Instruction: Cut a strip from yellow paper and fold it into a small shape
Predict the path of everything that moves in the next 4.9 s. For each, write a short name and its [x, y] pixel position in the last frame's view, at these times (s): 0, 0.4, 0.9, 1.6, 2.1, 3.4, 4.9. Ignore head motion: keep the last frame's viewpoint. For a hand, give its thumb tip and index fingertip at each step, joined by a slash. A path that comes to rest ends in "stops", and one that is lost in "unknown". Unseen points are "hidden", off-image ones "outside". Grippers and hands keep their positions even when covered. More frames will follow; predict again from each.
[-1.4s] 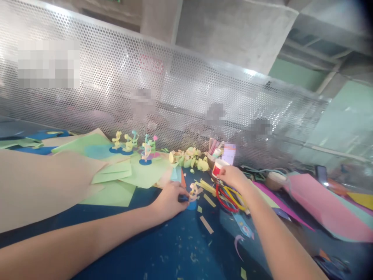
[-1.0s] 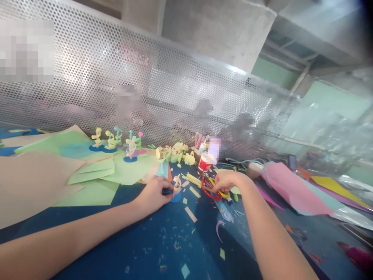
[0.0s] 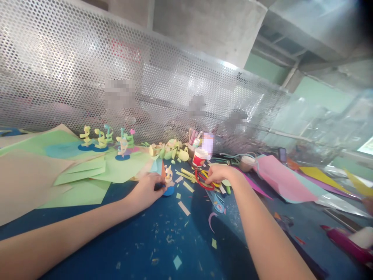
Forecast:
peach paper figure on a blue base: [168, 180] [169, 180] [168, 178] [170, 179] [166, 181] [171, 172] [171, 172]
small folded yellow paper strip: [188, 174] [187, 174] [188, 162] [187, 169] [185, 171] [187, 174] [187, 174]
large beige paper sheet: [23, 185] [23, 185] [23, 185] [23, 185] [23, 185] hidden [140, 226]
left hand: [167, 187]/[165, 189] [166, 186]/[165, 189] [166, 185]/[167, 189] [164, 187]/[166, 185] [152, 181]/[162, 176] outside [157, 275]/[149, 277]
right hand: [207, 181]/[211, 182] [189, 173]/[190, 172] [188, 164]/[189, 163] [188, 167]/[189, 166] [187, 164]/[187, 165] [171, 162]/[172, 155] [183, 278]/[182, 272]

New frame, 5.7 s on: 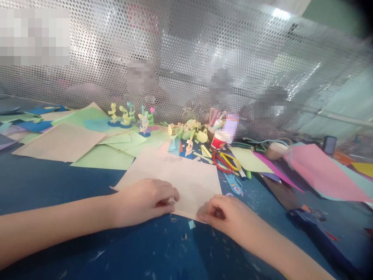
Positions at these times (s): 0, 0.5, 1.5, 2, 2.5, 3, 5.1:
left hand: [173, 206]/[178, 205] [167, 212]/[194, 219] [170, 213]/[192, 219] [179, 224]/[189, 230] [157, 222]/[159, 221] [149, 222]/[158, 220] unknown
right hand: [200, 216]/[217, 222] [196, 217]/[215, 221] [235, 217]/[238, 206] [199, 224]/[197, 226] [195, 225]/[198, 226] [196, 226]/[198, 228] unknown

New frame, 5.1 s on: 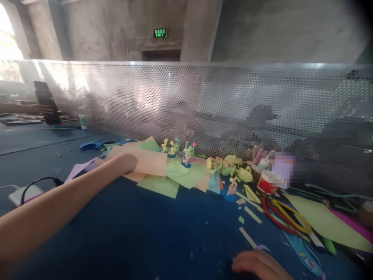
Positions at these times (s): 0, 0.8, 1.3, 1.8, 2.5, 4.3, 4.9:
large yellow paper sheet: hidden hidden hidden [200, 182] [197, 181] [202, 192] [204, 236]

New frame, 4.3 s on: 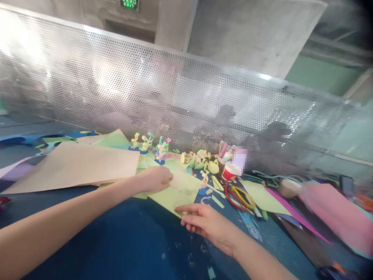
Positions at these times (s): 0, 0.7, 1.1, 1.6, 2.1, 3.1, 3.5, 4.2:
peach paper figure on a blue base: [205, 180] [205, 180] [224, 200] [214, 180] [207, 180] stops
large yellow paper sheet: [175, 191] [176, 239] [174, 243] [180, 249] [183, 246] [189, 240] stops
left hand: [169, 184]/[171, 183] [181, 263]/[190, 235] outside/[202, 272] outside/[218, 271] unknown
right hand: [183, 218]/[177, 210] outside [223, 208]/[221, 199] [212, 184]/[211, 182] [229, 278]/[227, 256] outside outside outside

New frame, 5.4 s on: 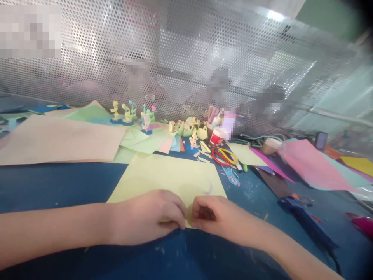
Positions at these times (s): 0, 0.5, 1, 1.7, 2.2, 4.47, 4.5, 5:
large yellow paper sheet: [169, 188] [172, 189] [173, 189] [166, 190] [163, 189] [175, 196] [175, 196] [164, 198]
left hand: [177, 225]/[188, 235] [151, 219]/[162, 221] [138, 218]/[151, 229] [111, 218]/[124, 220] [97, 217]/[118, 220] [100, 199]/[96, 219] [104, 195]/[100, 214] [159, 156]/[157, 167]
right hand: [192, 225]/[197, 224] [190, 228]/[174, 227] [193, 239]/[177, 230] [188, 232]/[173, 230] [167, 241]/[150, 224] [261, 229]/[255, 235] [256, 225]/[250, 229] [167, 247]/[165, 229]

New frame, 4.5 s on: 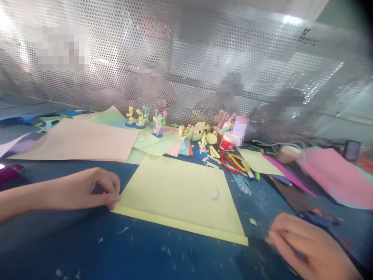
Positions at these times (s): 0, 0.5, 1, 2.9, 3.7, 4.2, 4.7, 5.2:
red and yellow scissors: [234, 162] [234, 162] [234, 162] [234, 162] [242, 155] [210, 155] [208, 159] [205, 162]
large yellow paper sheet: [182, 198] [173, 198] [197, 138] [150, 159] [152, 147] [154, 138] [157, 158] [156, 161]
left hand: [119, 190]/[115, 207] [169, 158]/[167, 168] unknown
right hand: [267, 235]/[261, 240] [174, 246]/[172, 228] [269, 128]/[261, 134] [205, 149]/[203, 149] [228, 153]/[238, 162] [193, 137]/[191, 145] [192, 144]/[189, 143] [190, 151]/[188, 145]

